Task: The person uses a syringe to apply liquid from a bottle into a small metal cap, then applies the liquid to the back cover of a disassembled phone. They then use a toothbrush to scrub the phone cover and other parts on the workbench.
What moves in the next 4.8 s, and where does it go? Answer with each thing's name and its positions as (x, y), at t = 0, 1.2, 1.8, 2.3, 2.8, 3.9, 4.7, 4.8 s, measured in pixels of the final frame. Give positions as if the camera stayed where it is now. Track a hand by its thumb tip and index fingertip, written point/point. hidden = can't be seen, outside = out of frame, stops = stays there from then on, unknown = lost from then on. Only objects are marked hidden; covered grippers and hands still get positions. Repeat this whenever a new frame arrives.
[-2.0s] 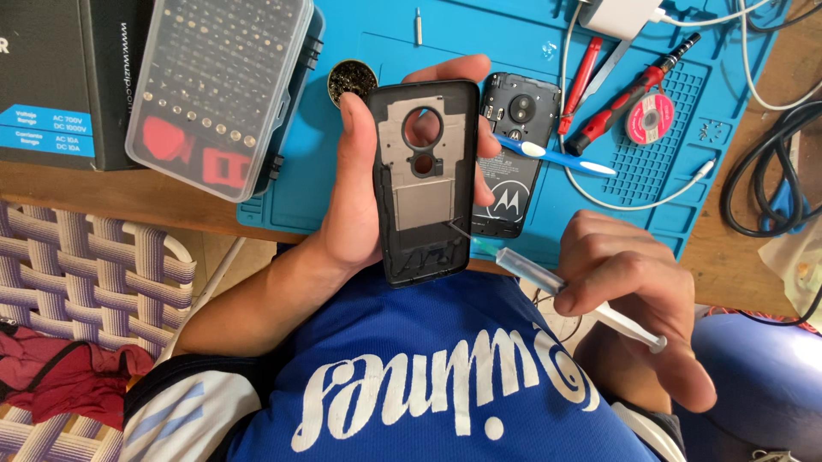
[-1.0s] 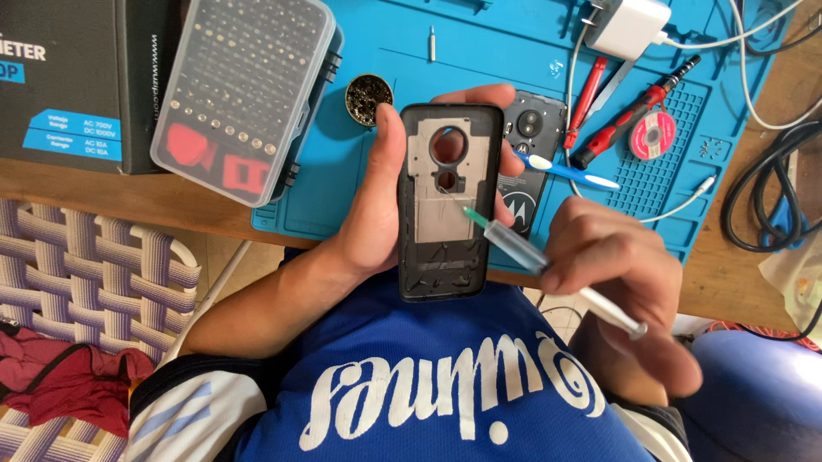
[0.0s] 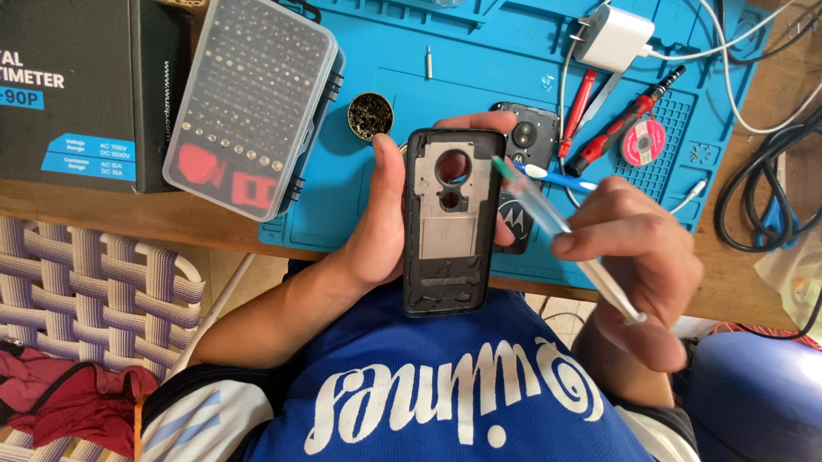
black phone back cover: (451, 221) (468, 206) (572, 138) stops
clear plastic syringe: (565, 236) (631, 295) (629, 252) (539, 271) (546, 255) (565, 235) (520, 235) (511, 236)
small round metal cap: hidden hidden (420, 164) (420, 164) (420, 169) (415, 191) stops
left hand: (380, 137)/(510, 122) (472, 184)/(487, 113) (499, 250)/(464, 137) (418, 187)/(404, 129) (423, 182)/(413, 145) (415, 198)/(405, 173) (457, 233)/(436, 188) (456, 220)/(441, 200)
right hand: (674, 361)/(566, 250) (800, 394)/(636, 308) (769, 346)/(634, 262) (595, 376)/(528, 281) (550, 274)/(536, 248) (579, 245)/(562, 218) (525, 246)/(542, 229) (520, 247)/(532, 231)

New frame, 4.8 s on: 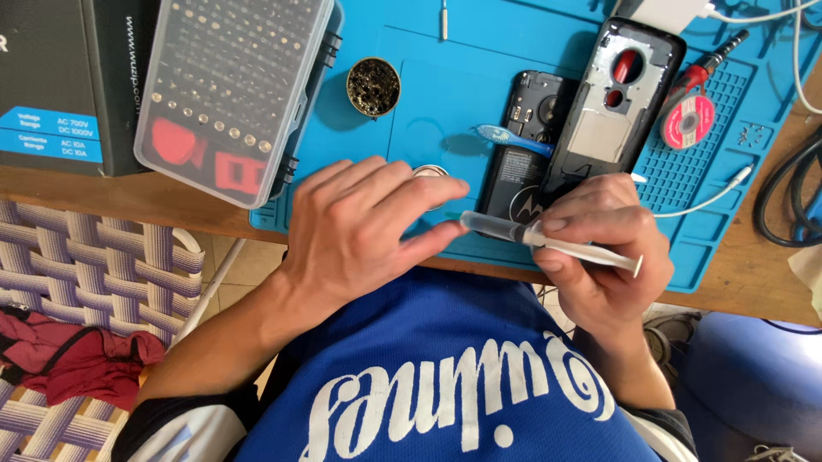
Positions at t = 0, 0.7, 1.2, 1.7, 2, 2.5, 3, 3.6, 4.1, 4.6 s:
left hand: (474, 214)/(457, 192) (494, 224)/(479, 207) (492, 223)/(474, 210) (489, 222)/(472, 207) (489, 220)/(472, 208) (488, 221)/(471, 209) (490, 219)/(474, 206) stops
right hand: (547, 251)/(561, 232) (588, 267)/(622, 244) (593, 279)/(617, 248) (593, 280)/(616, 249) (594, 281)/(620, 251) (594, 281)/(620, 251) (596, 282)/(622, 252) (598, 288)/(624, 257) stops

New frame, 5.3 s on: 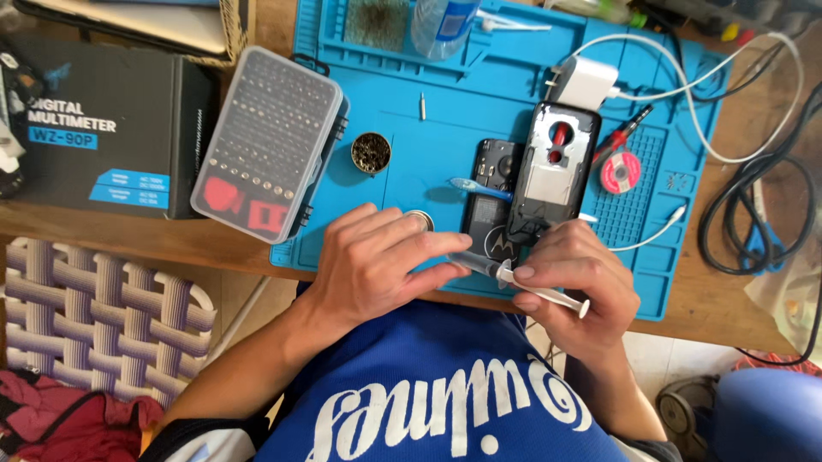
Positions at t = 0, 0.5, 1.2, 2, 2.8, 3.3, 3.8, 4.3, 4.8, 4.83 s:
black phone back cover: (554, 175) (554, 175) (554, 175) (554, 175) (554, 175) (554, 175) (555, 172) (527, 168) (528, 197) (535, 204)
clear plastic syringe: (509, 276) (618, 249) (586, 246) (502, 271) (493, 274) (503, 286) stops
blue and white toothbrush: (498, 194) (498, 194) (498, 194) (498, 194) (498, 194) (498, 194) (498, 194) (582, 222) (655, 209) (646, 208)
left hand: (471, 263)/(463, 239) (408, 246)/(414, 182) (419, 235)/(417, 187) (420, 241)/(411, 183) (426, 241)/(425, 183) (521, 236)/(525, 205) (534, 229)/(517, 233) (499, 236)/(486, 239) (474, 275)/(459, 282) (475, 275)/(463, 286)
right hand: (518, 297)/(525, 277) (683, 253)/(666, 249) (615, 257)/(635, 258) (516, 292)/(525, 291) (512, 298)/(526, 278) (576, 243)/(603, 224) (567, 228)/(587, 217) (563, 215)/(577, 206) (648, 236)/(620, 201) (637, 236)/(607, 207)

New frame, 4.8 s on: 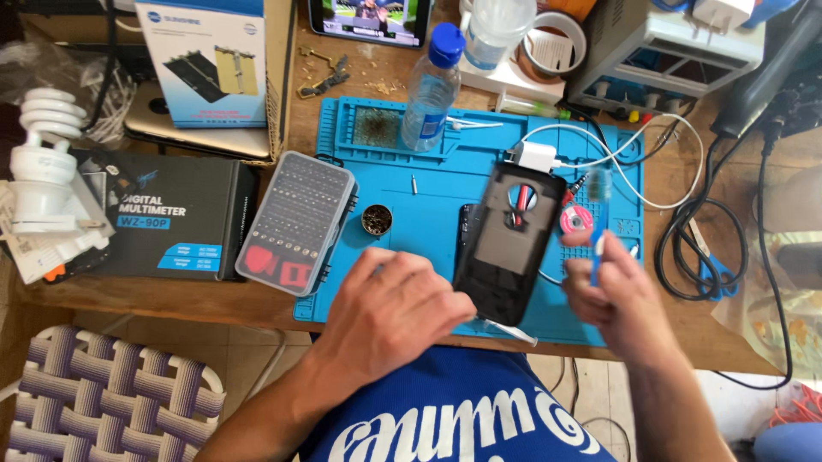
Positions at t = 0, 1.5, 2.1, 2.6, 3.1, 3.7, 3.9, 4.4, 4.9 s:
black phone back cover: (509, 244) (408, 257) (412, 263) (388, 253) (388, 252) (423, 275) (428, 274) (426, 272) (417, 268)
blue and white toothbrush: (598, 244) (496, 289) (456, 294) (482, 304) (471, 307) (454, 260) (461, 252) (462, 253) (474, 290)
left hand: (468, 294)/(459, 302) (351, 188)/(431, 173) (354, 199)/(431, 187) (301, 255)/(355, 191) (295, 268)/(340, 195) (363, 287)/(400, 211) (367, 284)/(402, 210) (366, 277)/(405, 205) (338, 251)/(410, 196)
right hand: (595, 265)/(569, 246) (511, 290)/(513, 279) (468, 294)/(477, 290) (512, 305)/(496, 305) (488, 316)/(482, 314) (459, 269)/(472, 280) (472, 258)/(465, 253) (472, 260)/(466, 255) (488, 297)/(484, 296)

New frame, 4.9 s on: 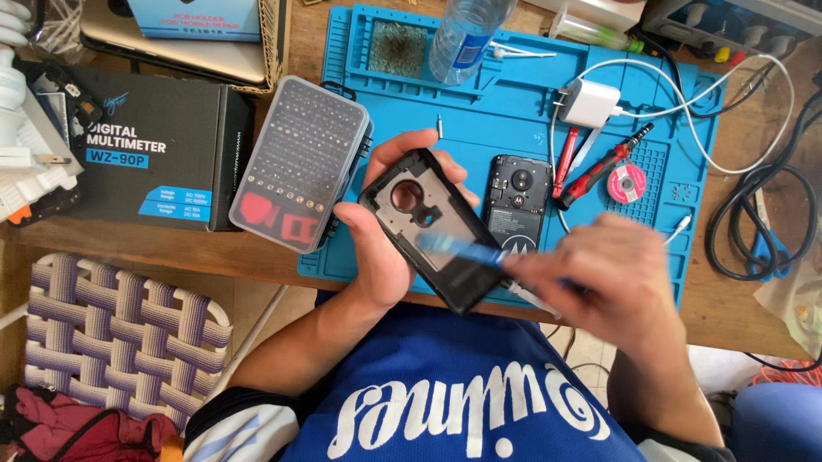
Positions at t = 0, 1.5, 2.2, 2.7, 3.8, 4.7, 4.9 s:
black phone back cover: (434, 231) (420, 210) (459, 235) (456, 240) (479, 266) (446, 251) (451, 259)
blue and white toothbrush: (498, 258) (549, 243) (501, 209) (503, 206) (517, 233) (514, 197) (502, 213)
left hand: (340, 214)/(433, 142) (322, 219)/(371, 137) (393, 221)/(439, 148) (393, 224)/(437, 146) (406, 203)/(487, 160) (354, 173)/(468, 147) (363, 170)/(488, 163)
right hand: (518, 273)/(512, 270) (558, 254)/(555, 258) (516, 224)/(508, 214) (520, 218)/(509, 213) (535, 253)/(522, 242) (524, 218)/(506, 191) (522, 228)/(500, 203)

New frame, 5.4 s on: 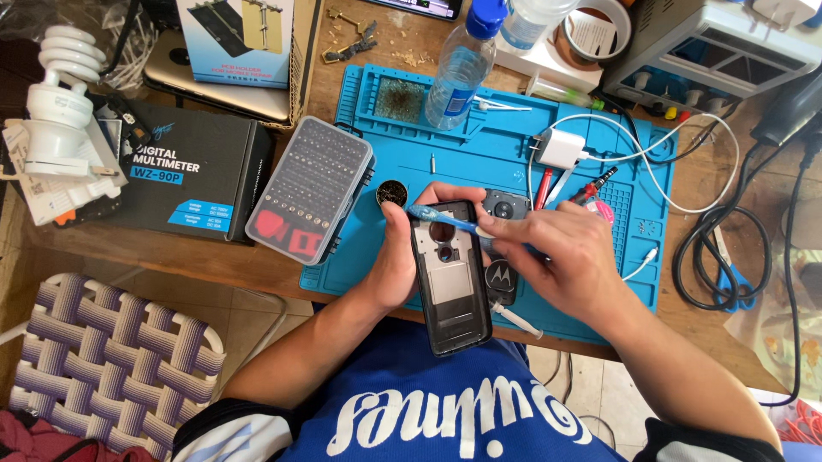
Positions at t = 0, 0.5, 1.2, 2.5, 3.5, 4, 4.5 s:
black phone back cover: (450, 277) (442, 268) (427, 262) (388, 233) (437, 246) (448, 263) (449, 265)
blue and white toothbrush: (480, 230) (479, 267) (478, 256) (514, 249) (487, 223) (488, 233) (491, 237)
left hand: (373, 203)/(476, 198) (365, 194)/(462, 186) (379, 178)/(466, 186) (311, 262)/(363, 180) (366, 233)/(433, 175) (370, 218)/(461, 184) (371, 212)/(459, 184)
right hand: (494, 243)/(483, 226) (493, 272)/(481, 263) (494, 270)/(489, 254) (531, 258)/(532, 254) (496, 240)/(499, 222) (496, 246)/(496, 230) (504, 252)/(498, 232)

